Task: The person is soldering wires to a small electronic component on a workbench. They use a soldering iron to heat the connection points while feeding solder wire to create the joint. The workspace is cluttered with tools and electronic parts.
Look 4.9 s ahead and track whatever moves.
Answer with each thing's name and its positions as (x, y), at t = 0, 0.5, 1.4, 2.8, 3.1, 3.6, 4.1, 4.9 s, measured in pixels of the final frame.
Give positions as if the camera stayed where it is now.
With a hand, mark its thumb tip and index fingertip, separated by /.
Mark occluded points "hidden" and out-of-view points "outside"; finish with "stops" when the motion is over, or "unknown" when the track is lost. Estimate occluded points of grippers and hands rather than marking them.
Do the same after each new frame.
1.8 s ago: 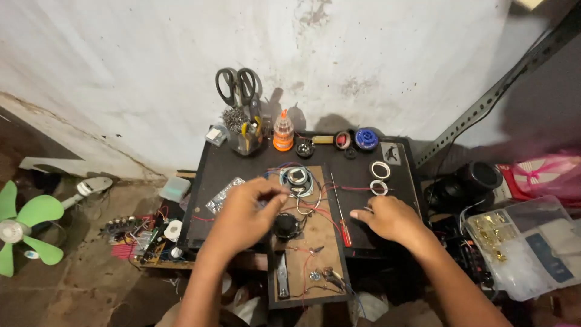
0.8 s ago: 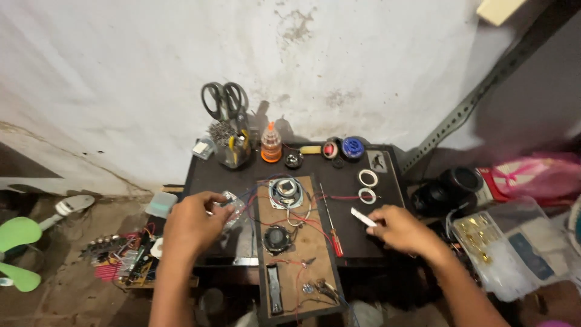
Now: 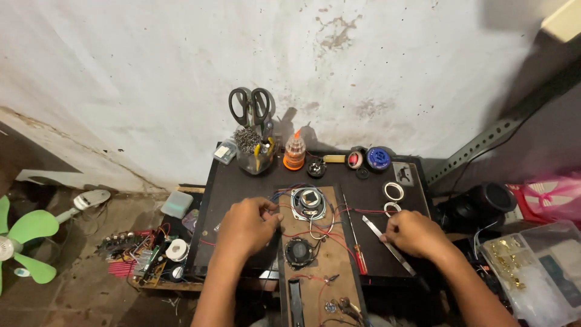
red-handled screwdriver: (354, 236) (354, 236) (354, 236) (354, 236) (353, 233) (386, 236) (381, 192) (371, 203)
small silver screw: hidden hidden hidden (254, 173) (256, 172) (265, 177) (303, 188) (300, 186)
left hand: (277, 219)/(274, 212) (271, 215)/(270, 210) (272, 213)/(271, 208) (252, 176)/(256, 179) (254, 175)/(259, 179) (263, 180)/(268, 178) (300, 193)/(304, 187) (297, 187)/(301, 184)
right hand: (388, 237)/(387, 241) (335, 171)/(333, 166) (336, 175)/(337, 170) (399, 238)/(401, 236) (356, 246)/(357, 234) (399, 248)/(395, 257) (422, 206)/(406, 191) (406, 214)/(393, 198)

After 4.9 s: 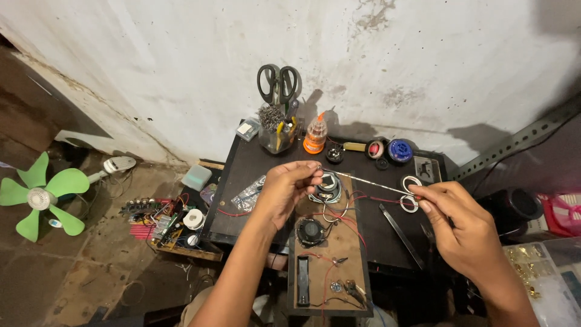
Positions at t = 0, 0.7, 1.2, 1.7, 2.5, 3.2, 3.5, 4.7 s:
red-handled screwdriver: (390, 189) (388, 188) (387, 187) (389, 187) (390, 188) (392, 184) (368, 173) (367, 189)
small silver screw: (320, 167) (319, 165) (318, 164) (319, 165) (319, 164) (324, 186) (322, 185) hidden
left hand: (316, 168)/(320, 166) (315, 167)/(319, 164) (315, 166)/(320, 163) (316, 166)/(321, 163) (316, 165)/(321, 164) (322, 191)/(324, 183) (322, 192)/(322, 185) (307, 204)/(310, 197)
right hand: (425, 204)/(413, 186) (423, 204)/(412, 184) (423, 204)/(412, 184) (425, 204)/(414, 185) (424, 205)/(414, 186) (421, 187)/(414, 180) (387, 172)/(379, 170) (375, 189)/(370, 186)

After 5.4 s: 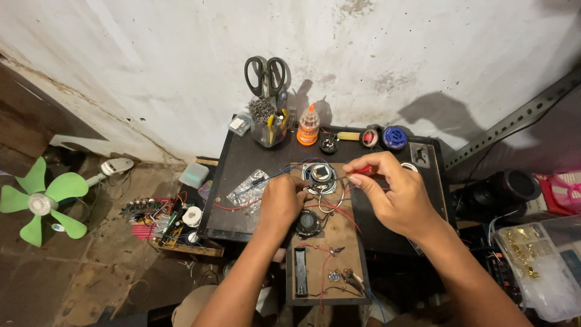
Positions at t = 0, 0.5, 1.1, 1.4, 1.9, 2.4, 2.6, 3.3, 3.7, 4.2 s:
red-handled screwdriver: (350, 175) (347, 176) (346, 177) (344, 178) (343, 175) (340, 175) (340, 173) (325, 158) (320, 154) (312, 169)
left hand: (308, 196)/(307, 189) (308, 196)/(307, 189) (308, 196)/(306, 190) (307, 196)/(307, 189) (304, 187)/(308, 187) (301, 186)/(305, 186) (302, 186)/(307, 186) (304, 185)/(305, 185) (305, 189)/(306, 185) (303, 191)/(307, 185)
right hand: (352, 174)/(352, 167) (349, 176)/(349, 167) (347, 176)/(348, 168) (344, 179)/(345, 170) (341, 178)/(342, 168) (341, 180)/(341, 171) (337, 176)/(337, 166) (315, 163)/(322, 153) (311, 155)/(320, 144) (318, 167)/(319, 157)

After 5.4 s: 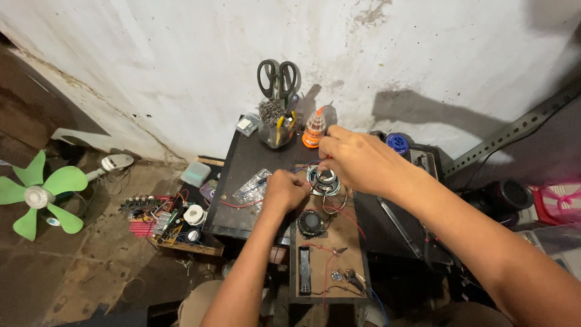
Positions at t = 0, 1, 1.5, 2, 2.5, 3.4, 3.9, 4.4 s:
right hand: (327, 166)/(330, 161) (322, 177)/(325, 159) (328, 168)/(334, 163) (330, 168)/(333, 163) (330, 167)/(331, 160) (323, 161)/(337, 162) (330, 169)/(335, 161) (329, 165)/(331, 159)

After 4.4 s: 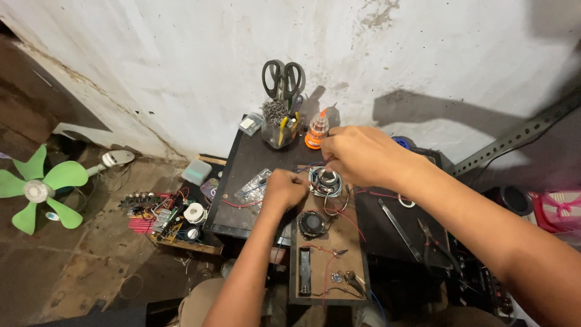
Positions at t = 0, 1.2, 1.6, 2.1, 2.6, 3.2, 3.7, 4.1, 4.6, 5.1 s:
left hand: (308, 184)/(308, 184) (310, 193)/(310, 186) (311, 190)/(311, 186) (311, 191)/(310, 188) (311, 189)/(311, 188) (312, 189)/(309, 186) (299, 184)/(312, 170) (308, 195)/(317, 157) (307, 189)/(314, 170) (315, 197)/(317, 169)
right hand: (333, 167)/(334, 161) (327, 167)/(348, 169) (322, 164)/(341, 169) (323, 168)/(333, 166) (326, 169)/(335, 167) (336, 168)/(342, 162) (339, 173)/(341, 165) (328, 169)/(339, 165) (332, 172)/(340, 168) (337, 156)/(346, 163)

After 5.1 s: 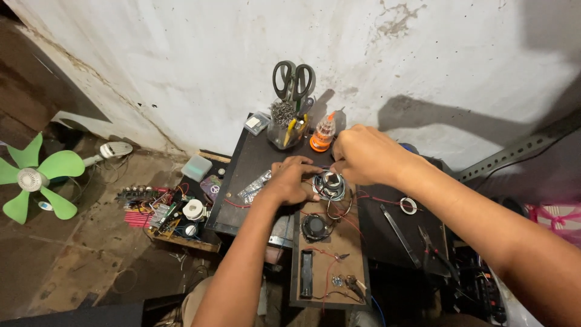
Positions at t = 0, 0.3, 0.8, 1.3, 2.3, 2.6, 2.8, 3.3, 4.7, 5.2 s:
left hand: (319, 201)/(321, 172) (318, 201)/(321, 173) (316, 198)/(321, 172) (313, 193)/(320, 172) (311, 190)/(319, 171) (313, 195)/(320, 176) (316, 198)/(317, 192) (319, 201)/(317, 195) (314, 200)/(314, 196) (308, 197)/(312, 195)
right hand: (347, 161)/(356, 169) (348, 169)/(354, 174) (340, 166)/(347, 177) (334, 172)/(341, 171) (347, 173)/(353, 173) (359, 184)/(363, 185) (354, 180)/(359, 183) (349, 180)/(354, 182) (334, 173)/(341, 178) (335, 173)/(338, 181)

